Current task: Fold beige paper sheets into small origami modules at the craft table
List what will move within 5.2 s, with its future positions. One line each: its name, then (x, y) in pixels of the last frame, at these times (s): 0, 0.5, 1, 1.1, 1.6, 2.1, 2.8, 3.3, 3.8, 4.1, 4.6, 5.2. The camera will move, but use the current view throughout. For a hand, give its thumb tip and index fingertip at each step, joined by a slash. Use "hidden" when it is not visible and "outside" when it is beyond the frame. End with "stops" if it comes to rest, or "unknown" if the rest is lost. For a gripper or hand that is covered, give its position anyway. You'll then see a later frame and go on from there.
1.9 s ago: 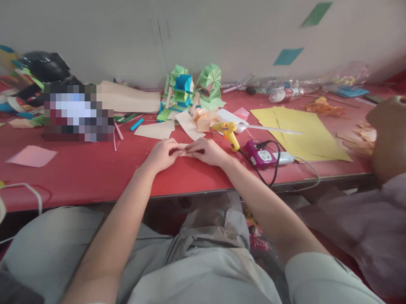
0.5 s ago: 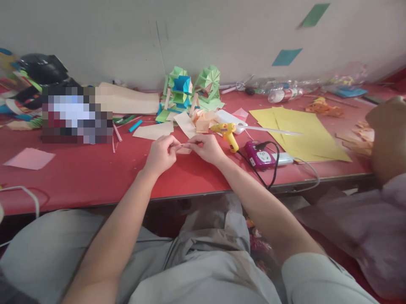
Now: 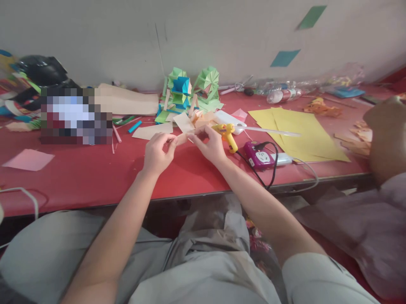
small beige origami module: (182, 139) (186, 142) (184, 145) (185, 144) (185, 144) (185, 146) (187, 153) (185, 153) (186, 155) (188, 158) (190, 147) (181, 142)
left hand: (176, 139)/(177, 142) (189, 147)/(188, 144) (184, 147)/(182, 150) (182, 147)/(182, 147) (182, 148)/(184, 138) (178, 140)/(179, 144) (183, 147)/(182, 152) (182, 149)/(180, 153) (183, 151)/(179, 157) (185, 154)/(180, 160) (182, 146)/(182, 145) (179, 137)/(176, 137)
right hand: (188, 135)/(195, 140) (185, 138)/(192, 149) (187, 148)/(194, 153) (185, 147)/(195, 152) (186, 143)/(190, 148) (185, 141)/(183, 144) (183, 146)/(183, 147) (183, 147)/(183, 149) (182, 145)/(184, 150) (181, 147)/(187, 155) (188, 135)/(191, 144) (184, 142)/(186, 142)

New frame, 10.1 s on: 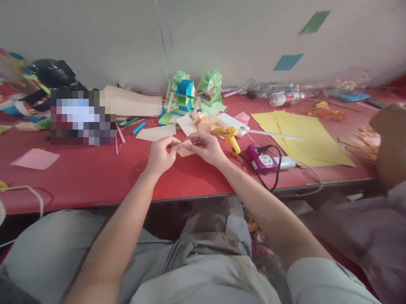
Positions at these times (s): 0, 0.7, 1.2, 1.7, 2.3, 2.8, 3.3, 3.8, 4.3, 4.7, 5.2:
small beige origami module: (185, 149) (182, 141) (183, 142) (183, 143) (188, 148) (186, 148) (185, 150) (185, 148) (184, 145) stops
left hand: (181, 144)/(182, 147) (183, 142)/(176, 134) (183, 144)/(181, 135) (181, 144)/(181, 136) (185, 145)/(186, 140) (186, 144)/(186, 143) (185, 144)/(185, 147) (184, 143)/(185, 146) (183, 142)/(183, 145) (183, 142)/(180, 140) (180, 143)/(180, 142)

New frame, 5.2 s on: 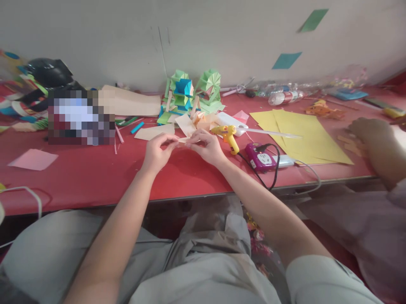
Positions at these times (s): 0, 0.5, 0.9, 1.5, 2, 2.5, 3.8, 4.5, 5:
small beige origami module: (182, 143) (183, 142) (189, 151) (187, 155) (187, 157) (189, 156) (186, 152) (180, 150) (179, 147)
left hand: (179, 142)/(179, 142) (177, 140)/(175, 141) (185, 147)/(180, 149) (184, 151)/(182, 154) (185, 154)/(183, 155) (184, 152)/(183, 155) (186, 148)/(182, 152) (181, 142)/(179, 148) (179, 139)/(176, 144)
right hand: (186, 145)/(188, 145) (189, 137)/(187, 134) (185, 144)/(184, 146) (184, 147)/(184, 150) (184, 148)/(187, 155) (185, 146)/(190, 152) (185, 143)/(186, 146) (182, 149)/(185, 152) (183, 147)/(186, 152)

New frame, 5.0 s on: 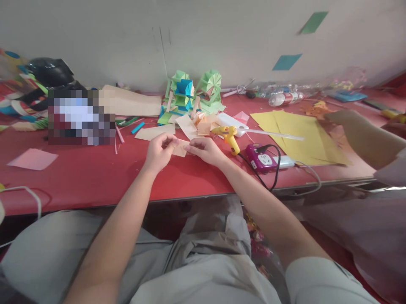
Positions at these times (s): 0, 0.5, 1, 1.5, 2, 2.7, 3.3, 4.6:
small beige origami module: (180, 148) (187, 152) (184, 149) (182, 144) (186, 148) (187, 147) (182, 147) (197, 136)
left hand: (180, 139)/(177, 144) (187, 146)/(182, 149) (187, 146)/(182, 148) (184, 148)/(182, 138) (184, 145)/(183, 140) (187, 150)/(183, 145) (185, 148)/(181, 142) (173, 149)/(176, 141)
right hand: (184, 147)/(187, 153) (185, 146)/(187, 148) (185, 147)/(185, 148) (190, 146)/(185, 149) (188, 143)/(187, 140) (187, 147)/(186, 148) (185, 150)/(184, 145) (193, 139)/(188, 130)

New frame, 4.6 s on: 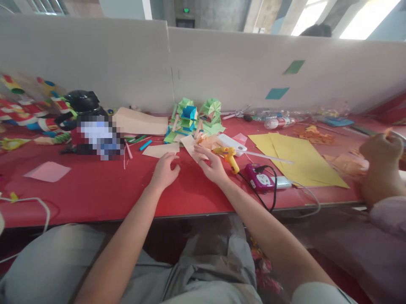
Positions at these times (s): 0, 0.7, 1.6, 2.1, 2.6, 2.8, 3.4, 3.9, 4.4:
large beige paper sheet: (141, 122) (141, 121) (158, 108) (185, 152) (175, 161) (178, 160) (185, 166) (192, 173) (190, 177)
left hand: (178, 166)/(181, 159) (154, 137)/(156, 128) (148, 118)/(147, 119) (194, 173)/(198, 173) (149, 156)/(141, 147) (154, 161)/(147, 150) (180, 163)/(173, 153) (178, 161)/(175, 155) (173, 156)/(168, 155)
right hand: (197, 158)/(193, 150) (192, 173)/(186, 173) (192, 172)/(186, 172) (205, 149)/(190, 149) (201, 154)/(194, 150) (214, 143)/(192, 146) (189, 166)/(184, 150) (194, 161)/(195, 149) (192, 163)/(192, 154)

